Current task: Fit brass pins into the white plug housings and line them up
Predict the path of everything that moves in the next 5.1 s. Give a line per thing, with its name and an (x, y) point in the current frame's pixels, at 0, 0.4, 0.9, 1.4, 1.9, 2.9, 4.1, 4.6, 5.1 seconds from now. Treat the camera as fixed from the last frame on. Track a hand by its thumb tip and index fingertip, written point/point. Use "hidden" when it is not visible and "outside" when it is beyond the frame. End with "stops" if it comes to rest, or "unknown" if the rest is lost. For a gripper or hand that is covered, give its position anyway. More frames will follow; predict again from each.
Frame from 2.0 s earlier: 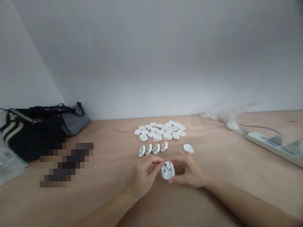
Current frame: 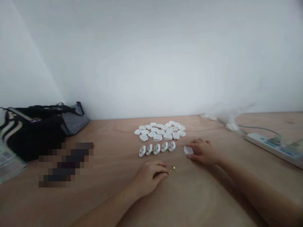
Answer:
white plug housing: (188, 150) (179, 160) (171, 166) (170, 168) (169, 168) (164, 165) (166, 169) stops
brass pin: hidden hidden (163, 162) (166, 167) (167, 168) hidden hidden hidden hidden
brass pin: hidden hidden hidden hidden hidden (172, 170) (171, 160) (169, 166) hidden
left hand: (166, 174)/(172, 173) (165, 174)/(169, 175) (161, 164)/(164, 163) (165, 167)/(166, 167) (167, 168)/(168, 168) (164, 174)/(163, 158) (166, 179)/(165, 156) (166, 177)/(164, 155) (169, 178)/(165, 155)
right hand: (188, 155)/(185, 147) (179, 168)/(176, 156) (168, 177)/(169, 164) (166, 180)/(168, 164) (166, 179)/(166, 164) (174, 174)/(174, 169) (173, 160)/(170, 162) (170, 166)/(171, 168) (172, 183)/(166, 156)

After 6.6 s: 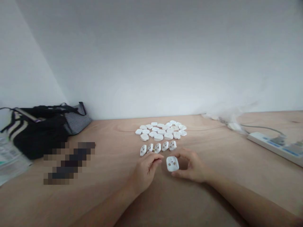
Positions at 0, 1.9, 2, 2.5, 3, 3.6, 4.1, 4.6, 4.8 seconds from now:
white plug housing: (143, 150) (143, 150) (143, 150) (143, 150) (143, 150) (142, 150) (159, 163) (163, 163) (163, 163)
white plug housing: (172, 164) (180, 145) stops
left hand: (160, 160)/(163, 160) (167, 179)/(169, 166) (166, 179)/(170, 166) (167, 187)/(170, 165) (164, 182)/(166, 169) (145, 155)/(145, 141) (163, 173)/(161, 158) (166, 174)/(164, 158) (166, 173)/(164, 158)
right hand: (174, 175)/(170, 159) (180, 151)/(178, 138) (180, 151)/(180, 136) (178, 180)/(168, 163) (177, 181)/(167, 163) (176, 180)/(168, 163) (176, 180)/(169, 161) (175, 181)/(164, 158) (175, 183)/(164, 161)

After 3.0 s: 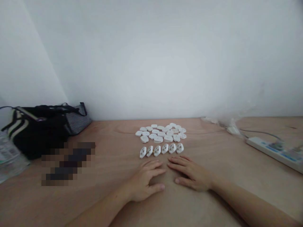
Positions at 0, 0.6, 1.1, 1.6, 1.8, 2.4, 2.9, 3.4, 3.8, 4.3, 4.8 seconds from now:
white plug housing: (143, 152) (142, 152) (159, 166) (163, 166) (163, 165) (142, 151) stops
white plug housing: (150, 151) (150, 151) (150, 151) (150, 151) (150, 151) (150, 151) (150, 151) (148, 150) (148, 168) (149, 166) (146, 152)
left hand: (163, 184)/(166, 172) (145, 157)/(146, 143) (163, 176)/(161, 160) (166, 176)/(164, 160) (166, 175)/(164, 160) (147, 159)/(142, 148) (145, 160)/(147, 144) (151, 159)/(152, 147) (149, 176)/(148, 165) (150, 175)/(154, 168) (149, 158)/(148, 147)

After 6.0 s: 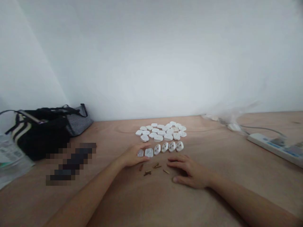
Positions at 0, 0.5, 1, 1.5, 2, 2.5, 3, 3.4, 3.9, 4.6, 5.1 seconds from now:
white plug housing: (157, 149) (158, 148) (155, 165) (156, 166) (150, 156) (157, 149) (156, 151) stops
white plug housing: (165, 147) (165, 147) (165, 147) (165, 147) (165, 147) (165, 147) (165, 146) (162, 152) (170, 171) (166, 168) (167, 149)
left hand: (148, 159)/(151, 144) (159, 155)/(161, 141) (154, 169)/(156, 162) (154, 173)/(156, 166) (153, 162)/(151, 153) (158, 156)/(161, 135) (167, 155)/(170, 139) (166, 160)/(168, 148) (173, 182)/(172, 165) (169, 176)/(169, 163) (171, 157)/(170, 143)

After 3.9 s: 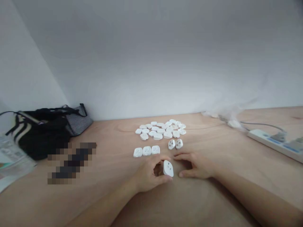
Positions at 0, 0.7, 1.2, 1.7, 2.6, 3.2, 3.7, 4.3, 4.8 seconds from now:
white plug housing: (168, 168) (164, 165) (167, 146) (161, 149) stops
white plug housing: (171, 144) (171, 144) (171, 144) (171, 144) (175, 158) (172, 165) (173, 157) (167, 148) (167, 148)
left hand: (172, 179)/(170, 162) (168, 173)/(167, 160) (169, 154)/(169, 140) (160, 157)/(159, 143) (157, 188)/(163, 163) (147, 178)/(153, 166) stops
right hand: (182, 179)/(174, 159) (181, 179)/(173, 160) (181, 179)/(173, 160) (177, 155)/(175, 147) (176, 164)/(173, 152) (175, 176)/(176, 164) (177, 165)/(177, 156) (173, 153)/(171, 141) (181, 148)/(182, 138)

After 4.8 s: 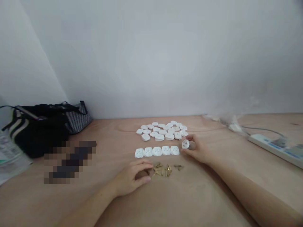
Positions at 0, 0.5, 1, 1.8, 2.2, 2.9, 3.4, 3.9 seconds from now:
white plug housing: (186, 144) (183, 165) (188, 156) (173, 164) (186, 149) stops
left hand: (149, 178)/(155, 168) (149, 176)/(154, 169) (149, 175)/(155, 170) (160, 164)/(159, 168) (149, 164)/(150, 158) (162, 172)/(162, 154) (162, 188)/(167, 163) (146, 155)/(148, 146)
right hand: (184, 150)/(185, 140) (186, 176)/(176, 158) (190, 164)/(186, 153) (174, 174)/(172, 157) (186, 153)/(185, 146) (181, 177)/(174, 154) (181, 185)/(170, 158) (178, 178)/(169, 161)

